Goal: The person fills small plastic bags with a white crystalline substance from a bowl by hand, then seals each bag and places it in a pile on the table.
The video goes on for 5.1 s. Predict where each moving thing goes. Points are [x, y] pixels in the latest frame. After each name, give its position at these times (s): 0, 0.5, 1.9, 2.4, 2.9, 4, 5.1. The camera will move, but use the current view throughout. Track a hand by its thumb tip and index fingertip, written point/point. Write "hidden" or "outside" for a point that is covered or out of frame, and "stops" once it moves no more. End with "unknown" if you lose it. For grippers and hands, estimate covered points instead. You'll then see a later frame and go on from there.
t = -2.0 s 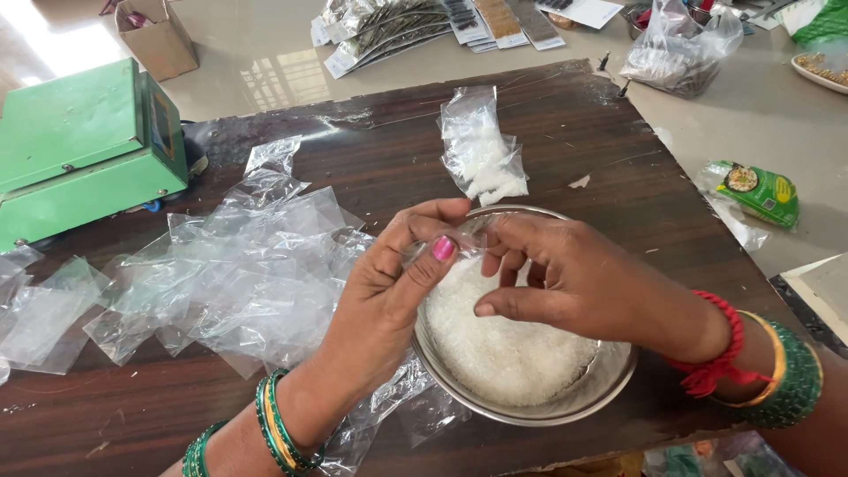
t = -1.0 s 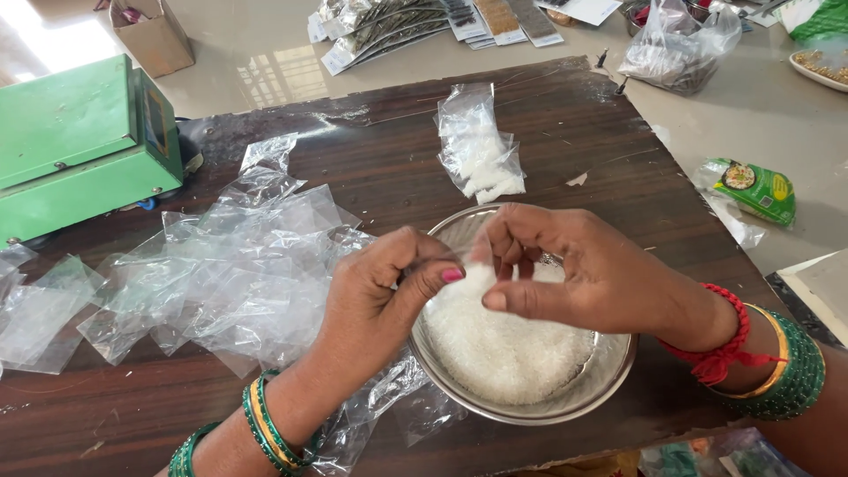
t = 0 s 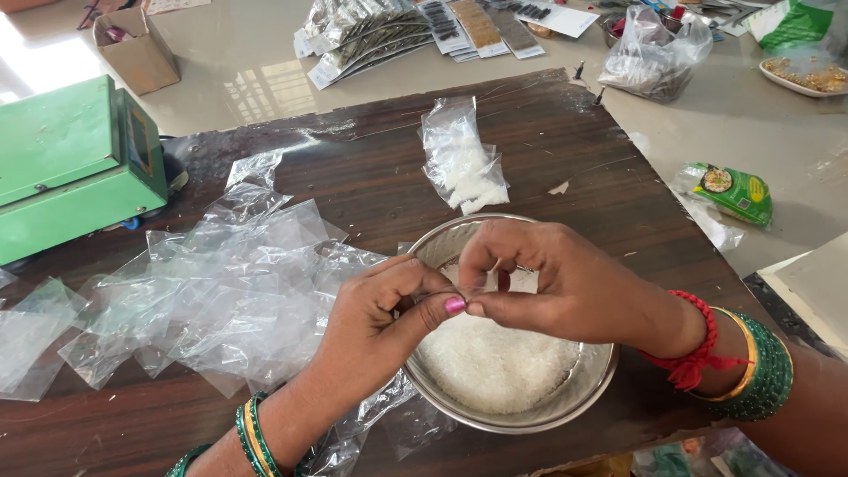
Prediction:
small clear plastic bag: [464, 289] [522, 92] [489, 115] stops
small clear plastic bag: hidden hidden hidden [336, 217] [320, 225] [229, 144] [459, 327]
left hand: [455, 305]/[447, 303] [418, 262]/[405, 222] [312, 257]/[322, 248] [308, 229]/[295, 225] [293, 220]/[265, 231] [194, 164]/[181, 189] [434, 297]/[446, 313]
right hand: [479, 306]/[478, 299] [529, 70]/[518, 68] [510, 276]/[496, 281] [498, 280]/[491, 286] [496, 282]/[488, 287] [494, 281]/[472, 279] [477, 315]/[439, 307]

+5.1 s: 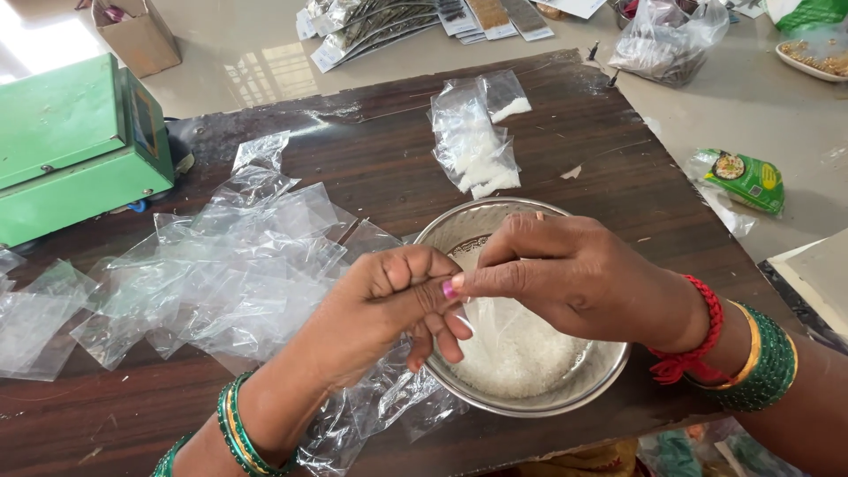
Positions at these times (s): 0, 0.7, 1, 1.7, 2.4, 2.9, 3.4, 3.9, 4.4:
small clear plastic bag: [474, 311] [453, 288] [463, 263] [458, 295] [446, 296] [467, 291] [451, 290] [455, 291] [458, 295]
left hand: [449, 281]/[460, 297] [432, 297]/[429, 297] [471, 316]/[453, 288] [468, 317]/[474, 254] [472, 311]/[469, 247] [481, 313]/[471, 234] [479, 311]/[462, 226] stops
right hand: [493, 299]/[457, 291] [490, 331]/[478, 301] [504, 315]/[462, 291] [529, 319]/[497, 313] [534, 347]/[512, 346] [518, 282]/[497, 258] [545, 358]/[520, 335] [518, 280]/[496, 259] [503, 288]/[481, 266]

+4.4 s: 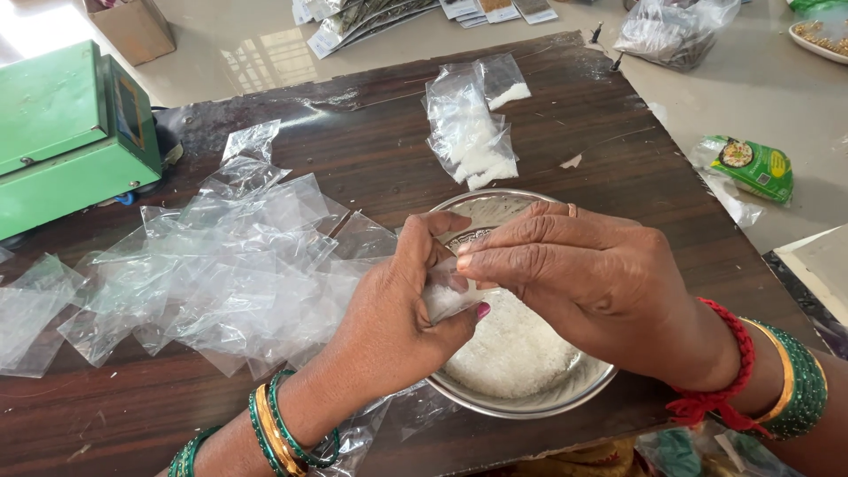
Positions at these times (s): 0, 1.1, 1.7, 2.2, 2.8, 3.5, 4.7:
small clear plastic bag: [448, 291] [442, 279] [535, 75] [502, 100] stops
small clear plastic bag: hidden hidden hidden hidden [342, 223] [463, 275] [450, 279]
left hand: [477, 312]/[457, 224] [480, 316]/[452, 186] [430, 249]/[410, 202] [387, 391]/[365, 318] [302, 204]/[292, 198] [425, 261]/[418, 263] [487, 350]/[451, 247]
right hand: [496, 284]/[472, 261] [479, 302]/[474, 289] [564, 61]/[567, 51] [542, 89]/[554, 51] [454, 265]/[444, 255] [461, 277]/[421, 227] [476, 335]/[422, 305]

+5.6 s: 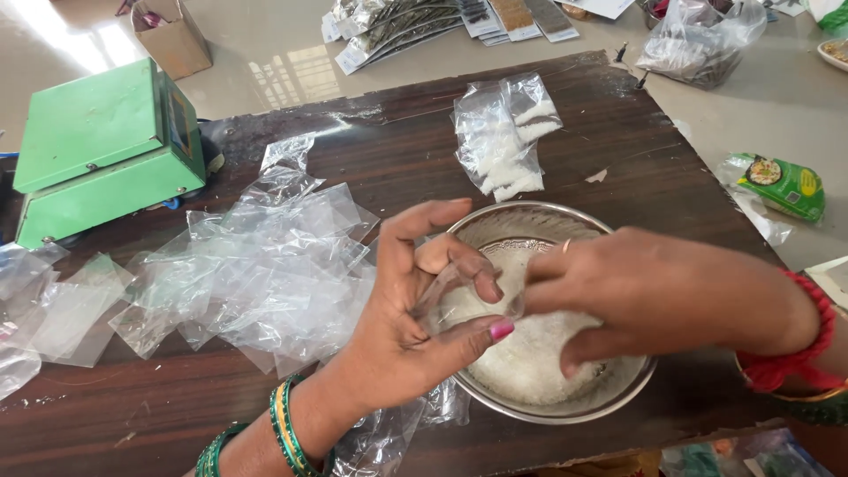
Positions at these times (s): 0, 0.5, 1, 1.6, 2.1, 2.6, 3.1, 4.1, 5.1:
small clear plastic bag: [461, 291] [465, 288] [481, 280] [472, 275] [472, 274] [476, 257] [481, 241] [643, 86] [548, 129]
left hand: [500, 331]/[457, 204] [508, 322]/[468, 203] [513, 325]/[482, 202] [506, 296]/[476, 219] [447, 245]/[489, 251] [431, 239]/[480, 193] [471, 268]/[451, 232] [186, 96]/[236, 117] [393, 401]/[409, 360]
right hand: [569, 368]/[524, 314] [544, 306]/[529, 299] [560, 265]/[534, 243] [562, 262]/[544, 244] [509, 327]/[497, 263] [511, 274]/[501, 270] [504, 283]/[495, 245] [658, 78]/[661, 73] [656, 120]/[626, 103]

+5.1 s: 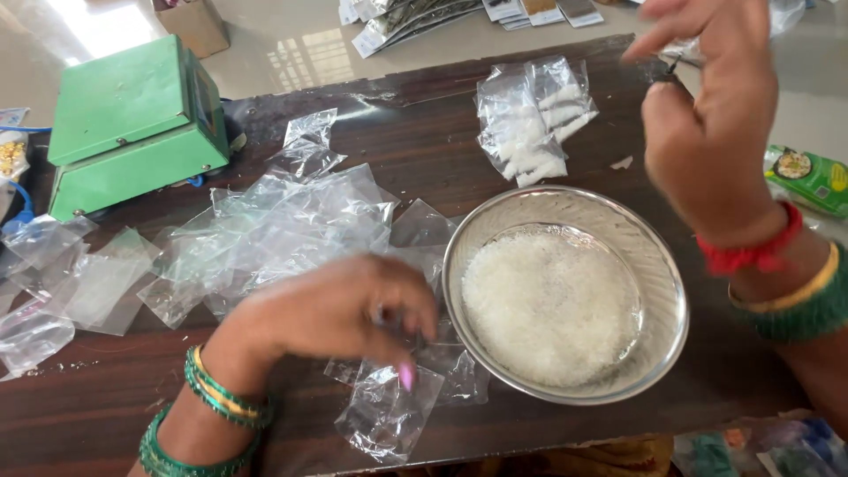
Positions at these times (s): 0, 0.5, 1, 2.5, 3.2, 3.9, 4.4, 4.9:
small clear plastic bag: [454, 375] [422, 302] [466, 251] [481, 277] [469, 271] [471, 275] [481, 287] [490, 298]
left hand: [410, 376]/[425, 338] [402, 323]/[405, 312] [434, 252]/[429, 244] [525, 314]/[515, 207] [495, 292]/[476, 184] [492, 301]/[483, 200] [506, 329]/[508, 219] [515, 335]/[517, 227]
right hand: [685, 102]/[655, 84] [562, 211]/[540, 245] [482, 293]/[448, 291] [593, 239]/[566, 238] [554, 311]/[525, 314] [543, 261]/[521, 252] [570, 240]/[547, 230] [589, 275]/[563, 275]

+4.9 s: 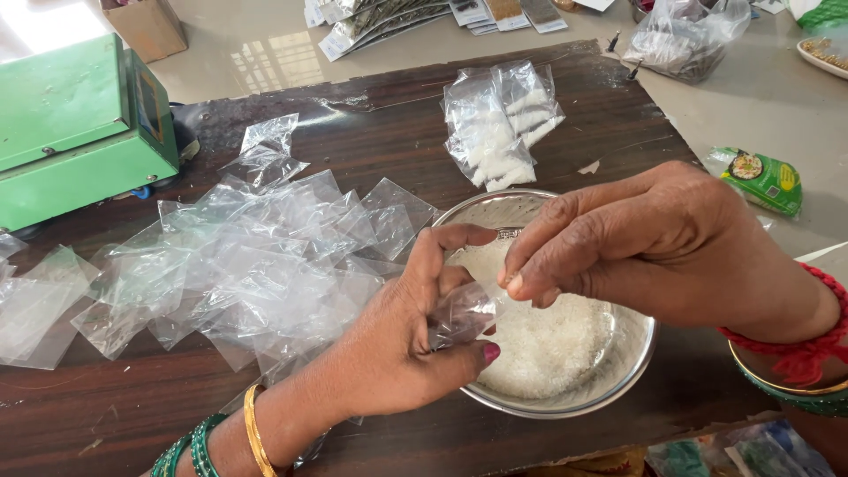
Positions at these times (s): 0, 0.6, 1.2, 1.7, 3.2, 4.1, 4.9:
small clear plastic bag: [460, 315] [474, 320] [468, 313] [476, 309] [464, 309] [415, 270] [443, 261]
left hand: [487, 355]/[486, 239] [518, 353]/[483, 244] [506, 345]/[468, 254] [494, 361]/[478, 231] [469, 350]/[475, 225] [402, 250]/[452, 185] [454, 280]/[450, 262]
right hand: [561, 291]/[533, 292] [539, 294]/[516, 295] [554, 286]/[529, 291] [537, 281]/[506, 282] [527, 260]/[512, 244] [501, 276]/[489, 247] [482, 291]/[476, 266]

